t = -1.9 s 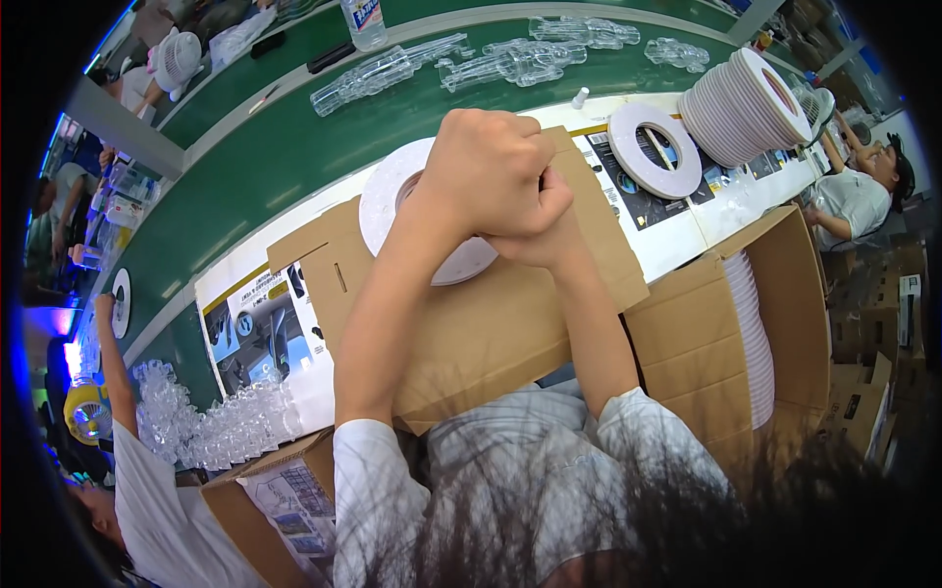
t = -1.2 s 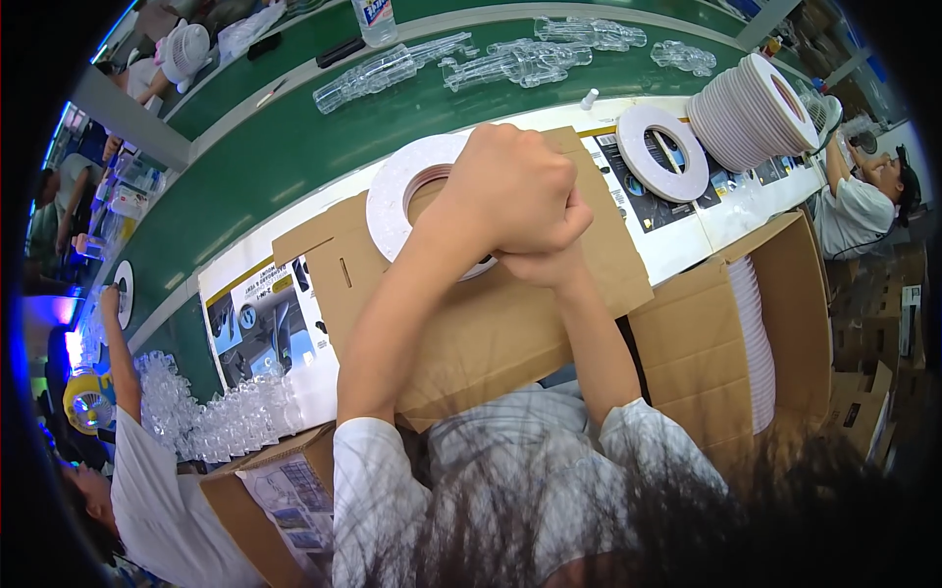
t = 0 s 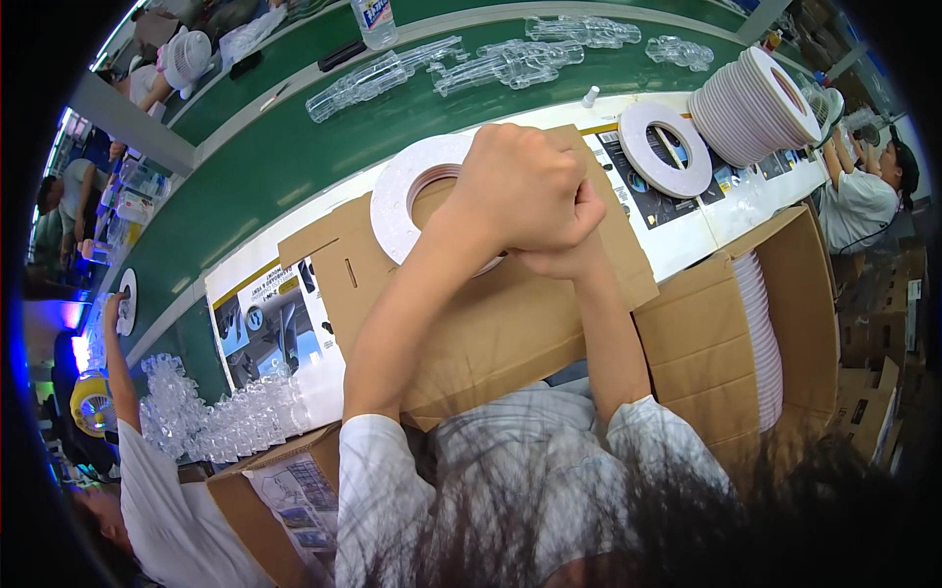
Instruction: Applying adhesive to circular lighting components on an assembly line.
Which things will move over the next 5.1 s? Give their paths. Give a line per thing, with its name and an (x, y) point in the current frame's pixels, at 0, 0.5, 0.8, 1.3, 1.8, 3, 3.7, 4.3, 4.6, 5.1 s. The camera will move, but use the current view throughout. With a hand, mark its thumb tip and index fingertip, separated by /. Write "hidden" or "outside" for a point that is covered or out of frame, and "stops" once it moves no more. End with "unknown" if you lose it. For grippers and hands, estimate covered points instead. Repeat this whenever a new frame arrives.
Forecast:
black glue squeeze bottle: hidden hidden (578, 204) (572, 200) (592, 225) hidden (520, 127) (431, 121) (430, 123) (413, 122)
flat white ring: (443, 206) (443, 206) (443, 206) (435, 204) (209, 220) (145, 269) (127, 286) stops
left hand: (570, 185)/(546, 189) (572, 185)/(548, 184) (503, 157)/(493, 113) (421, 172)/(418, 150) (198, 212)/(189, 196) (182, 233)/(175, 225) (394, 76)/(390, 72) (452, 73)/(437, 92) (447, 77)/(437, 94) (435, 73)/(424, 91)
right hand: (493, 244)/(510, 188) (494, 239)/(508, 190) (545, 208)/(550, 191) (565, 189)/(553, 192) (596, 219)/(570, 219) (624, 220)/(599, 222) (490, 129)/(501, 135) (421, 149)/(428, 145) (422, 151)/(428, 146) (408, 149)/(414, 143)

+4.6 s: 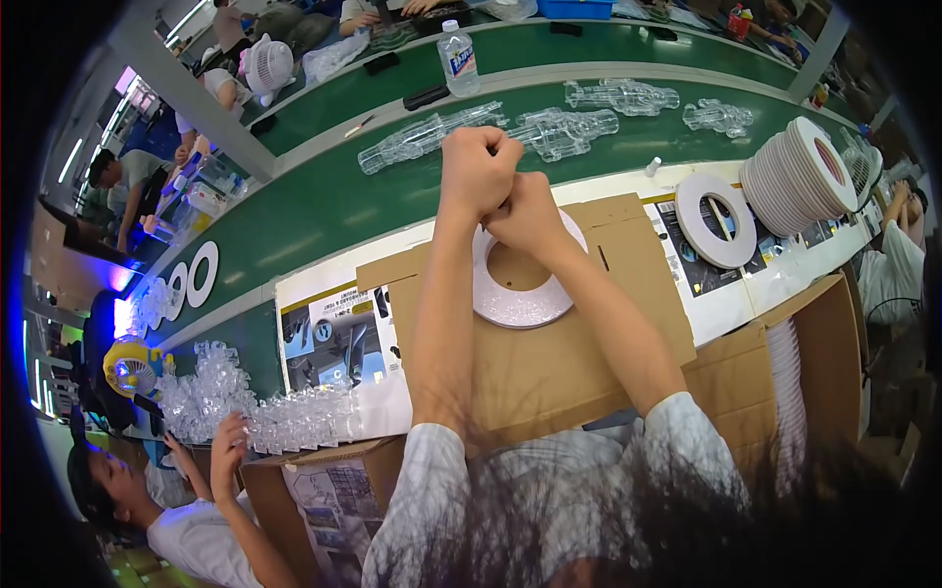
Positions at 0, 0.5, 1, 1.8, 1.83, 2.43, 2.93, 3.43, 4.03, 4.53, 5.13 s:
black glue squeeze bottle: (493, 184) (478, 181) (470, 187) (467, 212) (467, 213) (473, 207) (488, 214) (493, 213) (499, 233) (500, 239) (488, 254)
left hand: (510, 145)/(500, 158) (500, 141)/(489, 155) (488, 144)/(478, 158) (475, 158)/(458, 179) (475, 159)/(459, 179) (483, 153)/(469, 174) (499, 157)/(482, 176) (501, 159)/(483, 180) (528, 184)/(516, 190) (525, 195)/(514, 199) (515, 208)/(505, 211)
right hand: (484, 207)/(490, 203) (472, 204)/(478, 199) (466, 205)/(469, 201) (454, 229)/(463, 223) (455, 230)/(463, 224) (459, 224)/(468, 224) (474, 230)/(481, 225) (474, 226)/(485, 228) (491, 253)/(496, 237) (486, 255)/(494, 242) (474, 268)/(478, 252)

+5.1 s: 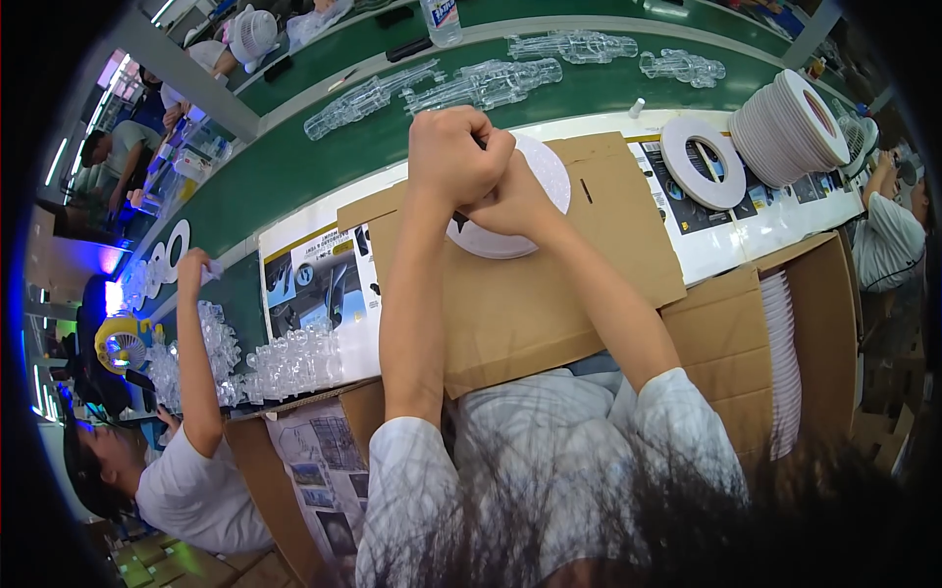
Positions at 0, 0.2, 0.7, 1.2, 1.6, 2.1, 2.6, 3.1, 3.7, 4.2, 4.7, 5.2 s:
black glue squeeze bottle: (468, 184) (469, 185) (469, 189) (477, 196) (483, 189) (492, 177) (517, 176) (525, 177) (540, 170) (544, 173) (544, 186) (544, 192)
left hand: (494, 135)/(484, 139) (493, 137)/(483, 141) (493, 135)/(485, 142) (499, 147)/(490, 151) (506, 139)/(498, 145) (516, 132)/(508, 137) (545, 130)/(537, 134) (549, 135)/(542, 138) (568, 127)/(559, 131) (569, 131)/(559, 137) (575, 139)/(565, 143) (574, 145)/(560, 153)
right hand: (454, 199)/(459, 185) (453, 199)/(458, 184) (456, 204)/(463, 192) (461, 211)/(471, 202) (468, 204)/(473, 189) (478, 191)/(480, 179) (501, 200)/(504, 156) (510, 192)/(512, 179) (521, 189)/(525, 150) (524, 192)/(528, 155) (523, 198)/(529, 154) (524, 202)/(528, 177)

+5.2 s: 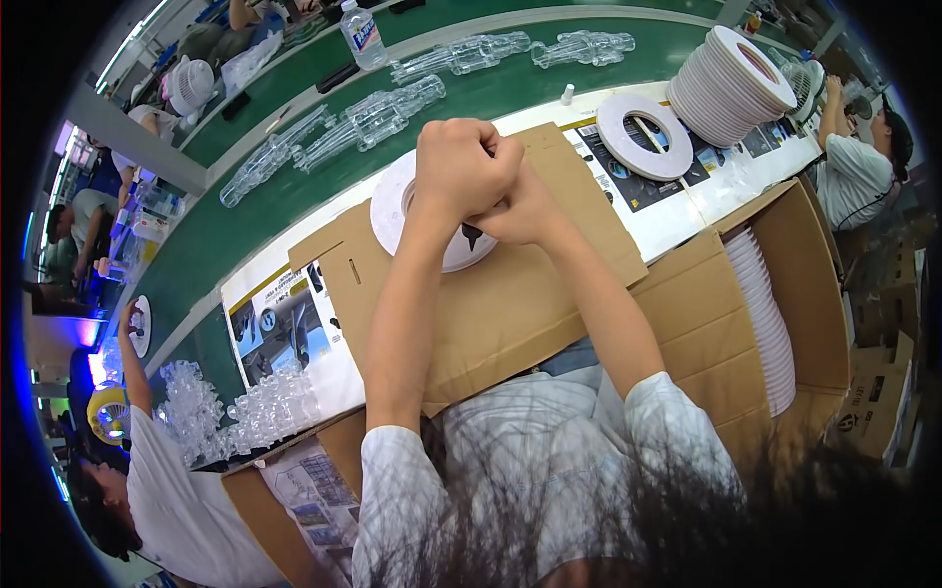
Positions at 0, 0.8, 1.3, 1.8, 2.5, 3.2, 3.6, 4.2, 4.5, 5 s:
black glue squeeze bottle: (480, 197) (497, 189) (509, 183) (557, 186) hidden hidden hidden hidden (539, 148) (435, 132)
flat white ring: (439, 207) (439, 207) (439, 207) (438, 209) (186, 270) (196, 277) (175, 279) (154, 291) stops
left hand: (501, 144)/(490, 155) (518, 143)/(508, 148) (524, 127)/(512, 124) (443, 178)/(431, 160) (184, 256)/(172, 247) (226, 265)/(198, 257) (193, 278)/(172, 260) (189, 161)/(185, 164) (385, 80)/(384, 68) (462, 90)/(449, 106)
right hand: (462, 211)/(462, 185) (476, 214)/(474, 162) (484, 202)/(490, 174) (554, 178)/(539, 179) (591, 213)/(571, 216) (609, 205)/(592, 205) (610, 208)/(587, 209) (594, 185)/(579, 194) (529, 141)/(530, 150) (422, 153)/(425, 144)

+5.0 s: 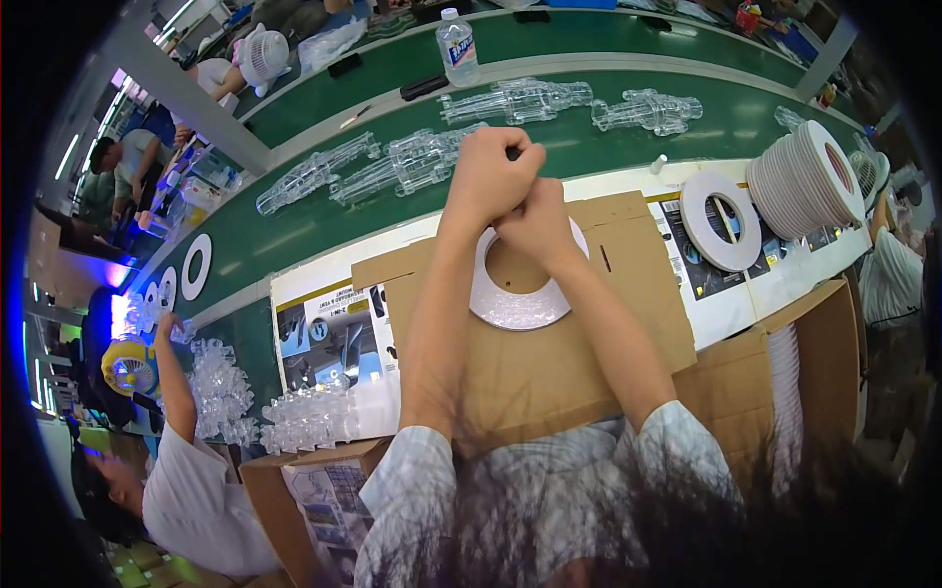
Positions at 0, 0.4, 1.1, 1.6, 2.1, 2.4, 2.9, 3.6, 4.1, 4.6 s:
black glue squeeze bottle: (505, 188) (494, 186) (443, 186) (443, 186) (441, 185) (441, 182) (452, 186) (476, 187) (606, 242) (608, 259)
left hand: (540, 150)/(523, 164) (521, 152)/(509, 164) (432, 123)/(442, 151) (430, 130)/(437, 155) (429, 131)/(434, 156) (427, 128)/(430, 154) (441, 129)/(449, 157) (467, 128)/(474, 157) (667, 227)/(622, 224) (636, 235)/(617, 232)
right hand: (489, 206)/(493, 196) (488, 207)/(489, 199) (741, 378)/(752, 363) (799, 433)/(784, 465) (780, 463)/(785, 485) (759, 502)/(778, 504) (690, 377)/(690, 361) (599, 261)/(603, 237) (575, 253)/(589, 216) (573, 265)/(589, 232)

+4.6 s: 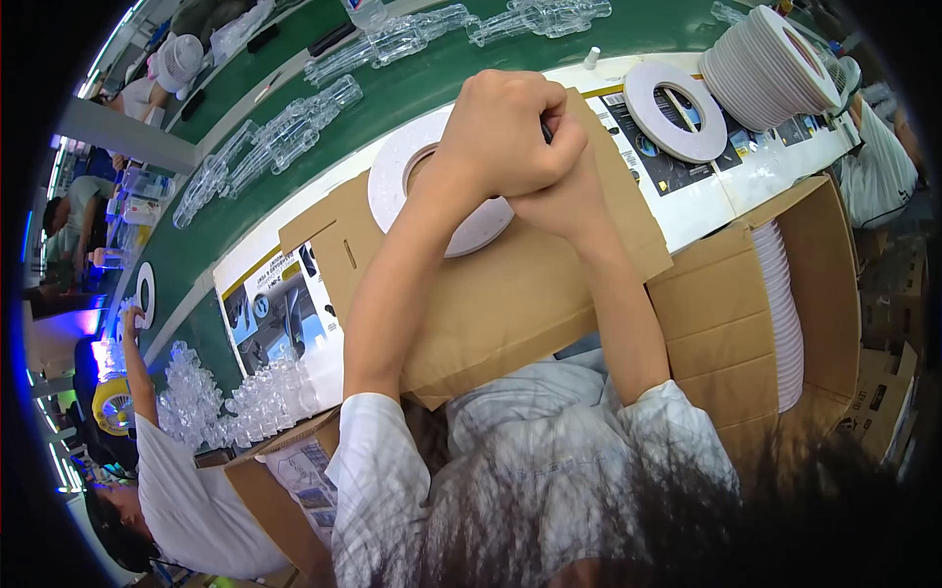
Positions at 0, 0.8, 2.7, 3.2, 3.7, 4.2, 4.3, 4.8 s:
black glue squeeze bottle: (536, 159) (526, 159) (567, 164) (567, 163) (441, 176) (443, 189) (440, 192) (424, 192)
left hand: (562, 124)/(539, 126) (551, 126)/(530, 129) (590, 147)/(563, 147) (586, 146)/(563, 147) (474, 120)/(453, 131) (468, 134)/(452, 146) (467, 137)/(452, 148) (450, 139)/(434, 147)
right hand: (497, 173)/(510, 134) (489, 174)/(495, 142) (523, 195)/(537, 146) (517, 194)/(530, 150) (430, 193)/(433, 179) (427, 205)/(426, 179) (428, 204)/(426, 179) (410, 207)/(410, 180)

